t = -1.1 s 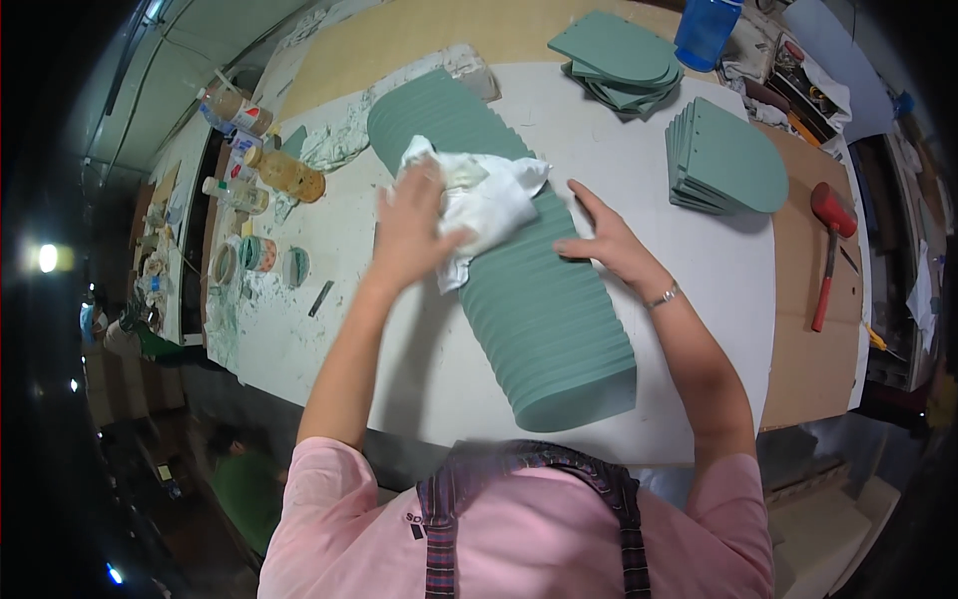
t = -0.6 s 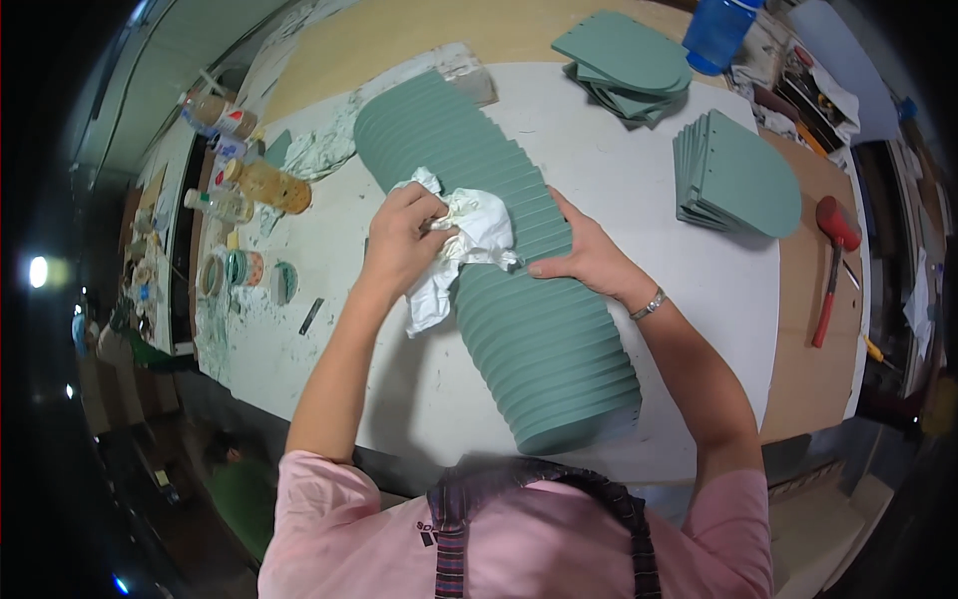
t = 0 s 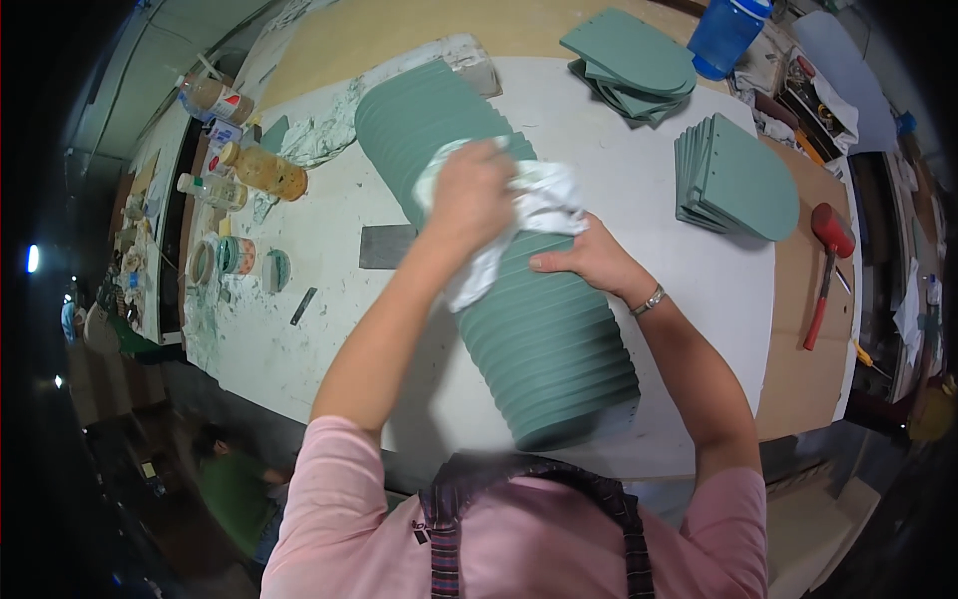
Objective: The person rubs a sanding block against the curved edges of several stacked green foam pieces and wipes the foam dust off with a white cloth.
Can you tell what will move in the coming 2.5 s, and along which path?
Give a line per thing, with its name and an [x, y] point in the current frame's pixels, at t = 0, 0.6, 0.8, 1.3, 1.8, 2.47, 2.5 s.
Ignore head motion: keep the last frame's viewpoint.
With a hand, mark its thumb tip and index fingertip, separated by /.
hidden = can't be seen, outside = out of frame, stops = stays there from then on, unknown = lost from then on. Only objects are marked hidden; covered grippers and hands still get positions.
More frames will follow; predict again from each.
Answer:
white cloth: [509, 207] [404, 266] [397, 193] [483, 145] [462, 142] [339, 162] [337, 184]
left hand: [502, 191]/[505, 178] [391, 261]/[389, 248] [384, 188]/[376, 171] [500, 162]/[504, 148] [436, 132]/[441, 114] [307, 154]/[326, 135] [317, 174]/[335, 156]
right hand: [535, 263]/[536, 199] [539, 261]/[544, 186] [542, 242]/[549, 174] [507, 207]/[511, 148] [499, 213]/[508, 152] [502, 176]/[525, 132] [494, 172]/[516, 129]

